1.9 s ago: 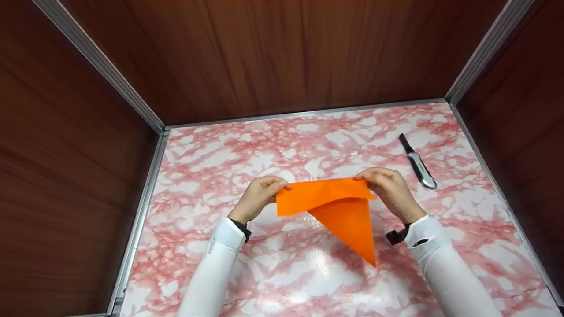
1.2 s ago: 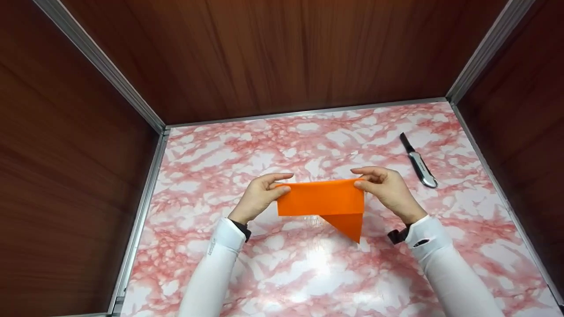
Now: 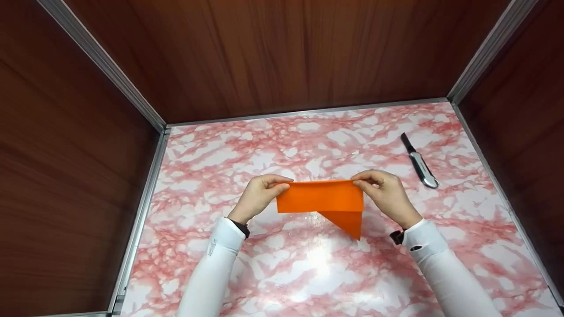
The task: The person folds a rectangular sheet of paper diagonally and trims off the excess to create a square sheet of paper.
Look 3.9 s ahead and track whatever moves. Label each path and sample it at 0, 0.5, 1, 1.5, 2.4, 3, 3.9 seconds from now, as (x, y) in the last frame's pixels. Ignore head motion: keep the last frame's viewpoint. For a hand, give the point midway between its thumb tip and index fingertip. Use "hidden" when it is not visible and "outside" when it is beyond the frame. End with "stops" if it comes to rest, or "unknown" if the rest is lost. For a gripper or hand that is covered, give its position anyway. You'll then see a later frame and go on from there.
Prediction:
orange folded paper: (327, 200) (322, 202) (320, 201) (320, 203) (316, 198) (317, 208) (316, 206)
left hand: (295, 181) (299, 186) (316, 186) (317, 189) (311, 187) (330, 188) (324, 189)
right hand: (356, 178) (347, 182) (343, 181) (336, 185) stops

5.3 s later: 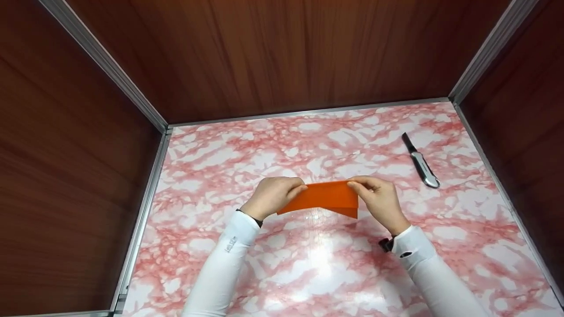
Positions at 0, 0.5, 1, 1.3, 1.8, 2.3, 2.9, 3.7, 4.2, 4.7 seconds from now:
orange folded paper: (323, 196) (325, 195) (331, 192) (330, 192) (330, 193) (334, 200) (337, 200) (324, 210) (325, 204) (325, 201)
left hand: (310, 189) (304, 188) (298, 186) (297, 181) (292, 177) (295, 181) (298, 187) (334, 187) (327, 190) (316, 189)
right hand: (352, 180) (360, 177) (367, 175) (368, 175) (368, 175) (366, 175) (363, 176) (339, 184) (341, 181) (351, 178)

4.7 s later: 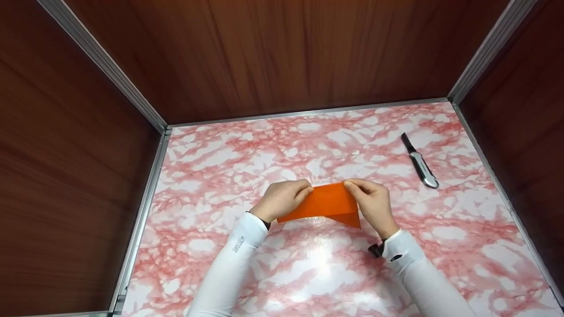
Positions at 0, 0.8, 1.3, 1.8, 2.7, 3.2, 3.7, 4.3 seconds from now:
orange folded paper: (324, 202) (333, 199) (326, 203) (325, 218) (326, 211) (319, 208) (318, 197) (324, 192)
left hand: (315, 190) (296, 182) (290, 179) (289, 194) (335, 222) (332, 222) (326, 212) (326, 211)
right hand: (351, 178) (365, 175) (358, 182) (350, 195) (350, 195) (339, 212) (337, 214) (334, 208)

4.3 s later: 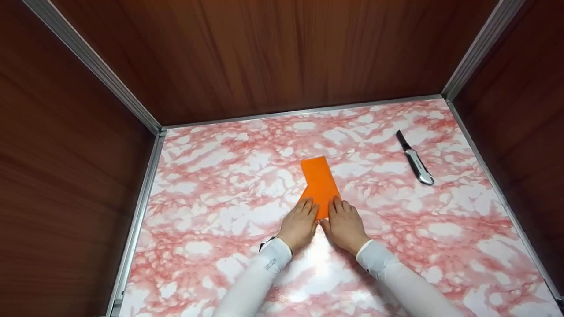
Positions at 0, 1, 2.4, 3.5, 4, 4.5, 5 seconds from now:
black and silver utility knife: (414, 160) (414, 160) (373, 183) (365, 190) (362, 200) (360, 207) (358, 209)
right hand: (330, 207) (384, 176) (379, 202) (377, 196) (373, 203) (373, 211) (372, 211)

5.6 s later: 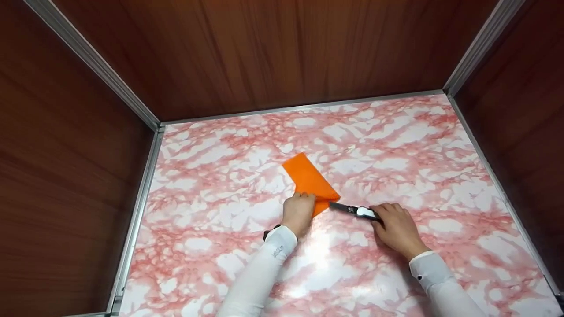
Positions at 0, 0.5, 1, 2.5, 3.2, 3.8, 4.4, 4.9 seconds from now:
black and silver utility knife: (360, 211) (355, 207) (353, 205) (352, 206) (355, 204) (354, 204) stops
right hand: (375, 211) (371, 206) (366, 206) (363, 205) (366, 203) (365, 204) (360, 203) (360, 203)

